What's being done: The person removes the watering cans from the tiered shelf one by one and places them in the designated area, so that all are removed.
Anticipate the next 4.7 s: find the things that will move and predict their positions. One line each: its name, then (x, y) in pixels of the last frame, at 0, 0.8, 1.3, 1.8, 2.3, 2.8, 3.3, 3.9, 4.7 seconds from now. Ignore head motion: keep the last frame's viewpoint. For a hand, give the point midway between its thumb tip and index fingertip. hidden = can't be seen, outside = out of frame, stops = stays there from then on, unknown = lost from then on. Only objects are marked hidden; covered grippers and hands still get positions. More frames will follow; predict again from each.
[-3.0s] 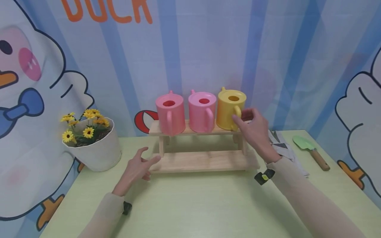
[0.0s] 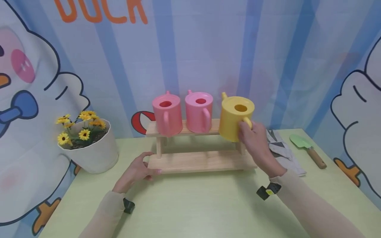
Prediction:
yellow watering can: (236, 119) (249, 147) (252, 166) (250, 175) (248, 179) (248, 182) (247, 183) (248, 184) (247, 186)
right hand: (238, 128) (253, 157) (256, 176) (254, 184) (252, 188) (252, 191) (250, 194) (249, 196) (260, 183)

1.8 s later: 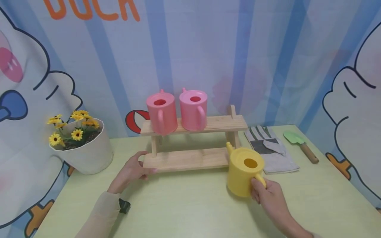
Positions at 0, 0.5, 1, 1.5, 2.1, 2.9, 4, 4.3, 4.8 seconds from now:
yellow watering can: (245, 172) (242, 175) (242, 178) (242, 179) (243, 180) (241, 183) stops
right hand: (249, 181) (247, 184) (247, 187) (245, 190) (244, 192) (255, 180) (220, 126) (207, 118) (199, 113)

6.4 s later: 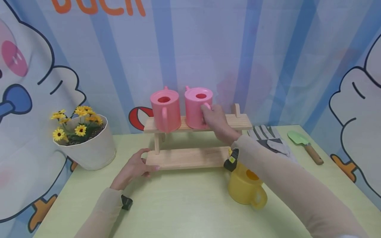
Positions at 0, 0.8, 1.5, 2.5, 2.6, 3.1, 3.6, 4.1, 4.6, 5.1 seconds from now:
light pink watering can: (198, 108) (204, 110) (206, 123) (210, 161) (210, 164) (209, 175) (210, 178) (209, 181) stops
right hand: (202, 113) (207, 115) (213, 133) (215, 170) (215, 174) (214, 185) (214, 188) (213, 190) (213, 194) (213, 193)

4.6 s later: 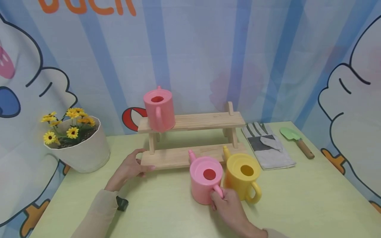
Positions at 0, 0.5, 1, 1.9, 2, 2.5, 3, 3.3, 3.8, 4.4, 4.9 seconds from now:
right hand: (209, 191) (209, 191) (215, 188) (206, 160) (201, 154) (177, 129) (163, 119) (159, 120) (153, 121) (158, 118) (161, 121)

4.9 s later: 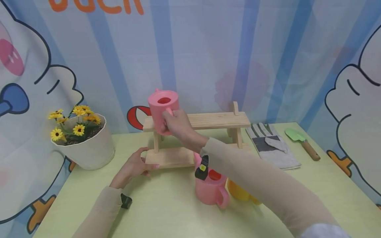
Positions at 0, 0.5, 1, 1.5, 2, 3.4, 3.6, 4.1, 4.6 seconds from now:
coral pink watering can: (164, 112) (166, 115) (167, 130) (167, 148) (166, 167) (169, 182) stops
right hand: (167, 120) (169, 126) (170, 142) (172, 163) (171, 181) (171, 198) (171, 197) (176, 194) (196, 194)

